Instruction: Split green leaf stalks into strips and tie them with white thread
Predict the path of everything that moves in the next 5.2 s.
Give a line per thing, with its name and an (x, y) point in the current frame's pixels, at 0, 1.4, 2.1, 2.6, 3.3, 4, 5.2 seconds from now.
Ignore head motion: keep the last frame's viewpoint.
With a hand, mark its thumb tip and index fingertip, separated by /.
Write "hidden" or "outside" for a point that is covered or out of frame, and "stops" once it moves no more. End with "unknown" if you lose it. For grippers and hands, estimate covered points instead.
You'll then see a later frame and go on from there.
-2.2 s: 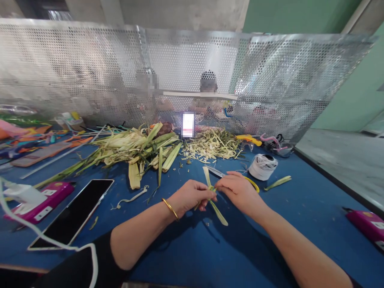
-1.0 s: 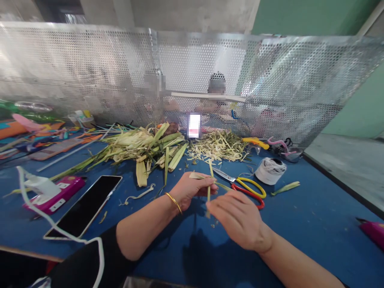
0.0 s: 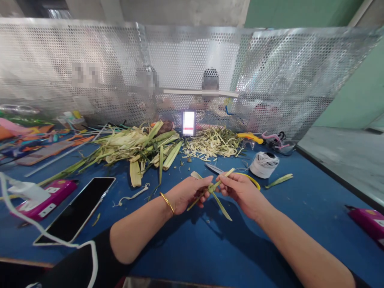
crossed green leaf strips: (211, 189) (219, 196) (215, 197) (203, 180) (207, 184) (202, 174) (204, 175)
left hand: (218, 179)/(211, 195) (224, 195)/(223, 210) (216, 203)/(224, 211) (206, 176)/(210, 185) (212, 182)/(212, 191) (209, 174)/(208, 177) (209, 175)/(207, 181)
right hand: (219, 176)/(217, 180) (217, 179)/(225, 189) (213, 182)/(219, 193) (215, 165)/(216, 160) (208, 169)/(211, 180) (208, 192)/(199, 194) (207, 184)/(211, 195)

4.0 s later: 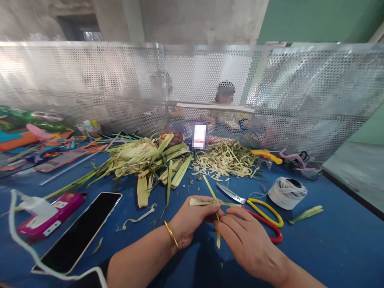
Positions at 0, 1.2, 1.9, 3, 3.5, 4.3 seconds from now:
crossed green leaf strips: (216, 204) (218, 204) (222, 215) (223, 218) (220, 224) (215, 209)
left hand: (225, 206)/(223, 208) (225, 206)/(221, 211) (228, 214)/(226, 224) (227, 221)/(231, 229) (227, 237)/(228, 243) (217, 203)/(220, 214)
right hand: (224, 230)/(212, 228) (222, 216)/(226, 231) (223, 201)/(224, 210) (221, 206)/(227, 219) (219, 218)/(218, 220) (230, 194)/(231, 190)

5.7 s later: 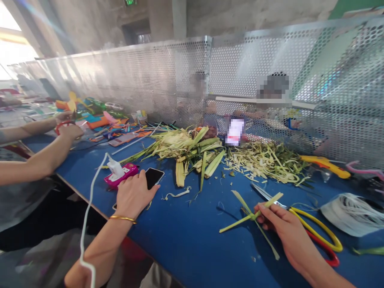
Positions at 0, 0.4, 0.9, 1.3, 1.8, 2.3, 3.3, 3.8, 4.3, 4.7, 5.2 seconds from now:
left hand: (158, 182)/(146, 178) (153, 185)/(143, 180) (153, 186)/(144, 182) (161, 185)/(151, 176) (193, 212)/(188, 221) (151, 186)/(146, 177) (151, 185)/(143, 183) (152, 184)/(145, 183) (152, 185)/(143, 186) (153, 185)/(143, 182) (214, 200)/(217, 198)
right hand: (255, 203)/(253, 211) (256, 205)/(254, 211) (256, 205)/(253, 210) (255, 205)/(254, 211) (256, 205)/(253, 210) (256, 205)/(254, 211) (255, 203)/(253, 210) (255, 203)/(253, 210) (255, 203)/(253, 209) (255, 203)/(253, 210) (262, 200)/(259, 207)

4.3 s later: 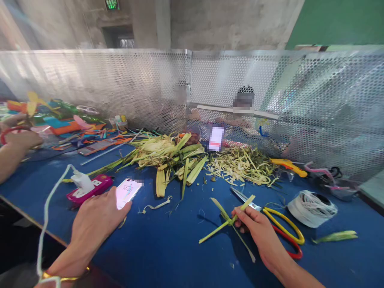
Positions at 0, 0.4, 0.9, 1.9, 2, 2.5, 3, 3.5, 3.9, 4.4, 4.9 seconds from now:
crossed green leaf strips: (230, 221) (230, 221) (235, 218) (239, 216) (234, 209) (234, 207) (229, 195) (236, 200) (237, 220) (239, 231) (234, 216)
left hand: (127, 199)/(116, 201) (128, 199)/(116, 197) (193, 210)/(197, 207) (247, 215)/(241, 227) (240, 204)/(240, 215) (237, 206)/(235, 205) (235, 201)/(232, 195) (235, 208)/(242, 198) (248, 221)/(245, 227) (251, 232)/(249, 248) (235, 212)/(244, 217)
right hand: (232, 209)/(232, 215) (233, 208)/(231, 215) (238, 205)/(236, 212) (251, 201)/(245, 209) (250, 204)/(244, 211) (243, 221)/(231, 214) (246, 208)/(238, 206) (246, 213)/(252, 228) (246, 220)/(243, 216) (251, 219)/(251, 225) (244, 223)/(241, 229)

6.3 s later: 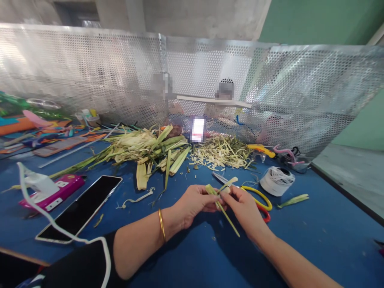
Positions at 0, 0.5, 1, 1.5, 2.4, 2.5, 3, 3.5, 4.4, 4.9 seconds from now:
crossed green leaf strips: (217, 194) (210, 189) (222, 196) (214, 189) (215, 189) (217, 190) (217, 192) (218, 193) (230, 211) (232, 221)
left hand: (224, 199)/(226, 197) (215, 189)/(214, 188) (227, 205)/(226, 210) (222, 190)/(218, 199) (221, 194)/(219, 199) (222, 196)/(220, 198) (221, 196)/(218, 199) (218, 198)/(219, 202) (227, 217)/(227, 226) (235, 234)/(229, 239)
right hand: (220, 190)/(223, 200) (219, 204)/(211, 205) (226, 191)/(232, 202) (223, 193)/(221, 191) (226, 188)/(223, 189) (224, 189)/(223, 189) (225, 191)/(226, 200) (223, 192)/(223, 200) (228, 187)/(230, 196) (222, 192)/(226, 202)

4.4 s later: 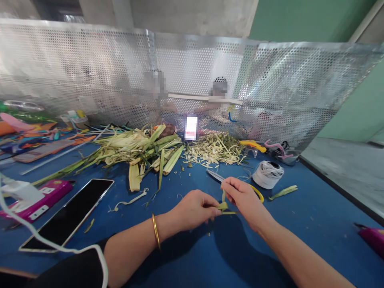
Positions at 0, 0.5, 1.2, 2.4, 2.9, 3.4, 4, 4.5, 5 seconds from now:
crossed green leaf strips: (223, 206) (225, 217) (209, 192) (202, 189) (205, 188) (208, 194) (210, 196) (215, 209) (213, 209)
left hand: (220, 213)/(221, 222) (228, 228)/(223, 234) (215, 199)/(212, 205) (212, 183)/(209, 187) (213, 188)/(212, 187) (221, 191)/(216, 197) (222, 202)/(217, 205) (225, 211)/(222, 220) (223, 208)/(224, 216)
right hand: (220, 183)/(223, 192) (214, 189)/(219, 198) (213, 199)/(209, 199) (208, 208)/(206, 204) (210, 199)/(214, 210) (219, 181)/(219, 189) (221, 182)/(222, 185) (215, 190)/(221, 200) (219, 184)/(221, 193)

